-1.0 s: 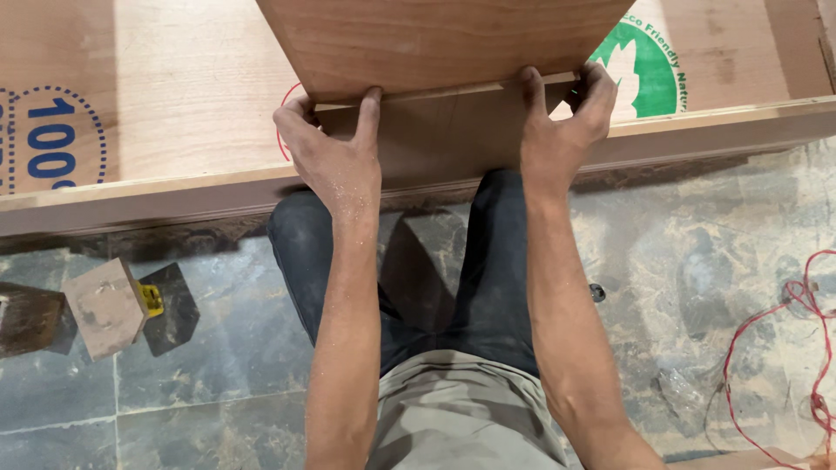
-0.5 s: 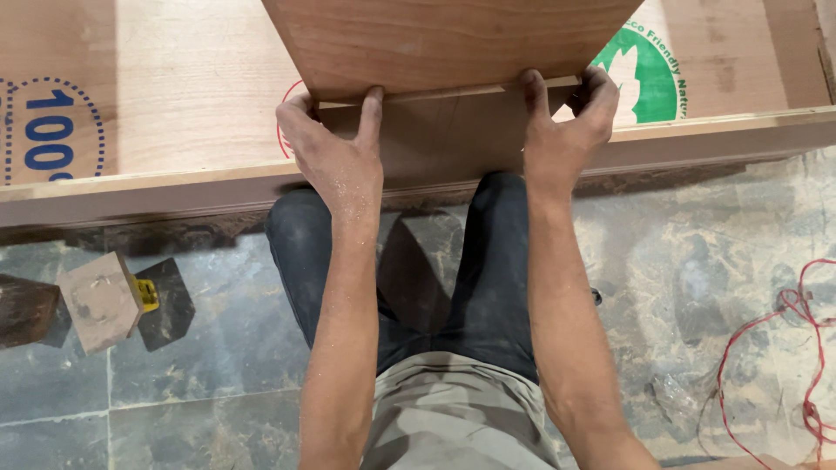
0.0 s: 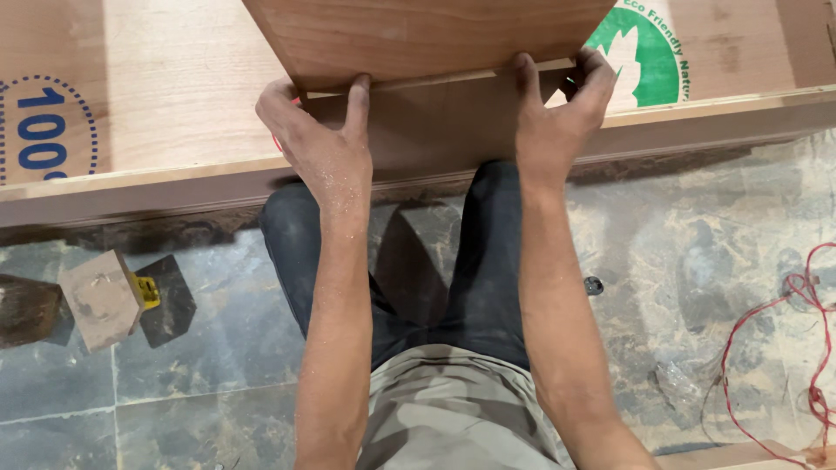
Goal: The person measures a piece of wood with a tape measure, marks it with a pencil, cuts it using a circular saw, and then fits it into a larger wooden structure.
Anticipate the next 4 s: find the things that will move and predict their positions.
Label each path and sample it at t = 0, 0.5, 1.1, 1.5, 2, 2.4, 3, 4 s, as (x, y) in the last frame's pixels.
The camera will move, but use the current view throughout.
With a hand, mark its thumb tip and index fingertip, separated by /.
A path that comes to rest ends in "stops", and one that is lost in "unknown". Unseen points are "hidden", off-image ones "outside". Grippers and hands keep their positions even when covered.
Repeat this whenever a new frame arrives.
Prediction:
large brown plywood panel: (431, 37) (430, 33) (413, 12) outside outside stops
left hand: (364, 80)/(300, 83) (356, 84)/(284, 72) (449, 112)/(441, 57) (453, 126)/(459, 85) (608, 215)/(623, 168) (720, 195)/(738, 157) outside unknown
right hand: (514, 55)/(585, 43) (417, 88)/(469, 37) (512, 91)/(559, 43) (515, 112)/(568, 56) (654, 155)/(649, 114) (753, 206)/(723, 162) outside/(806, 387) unknown

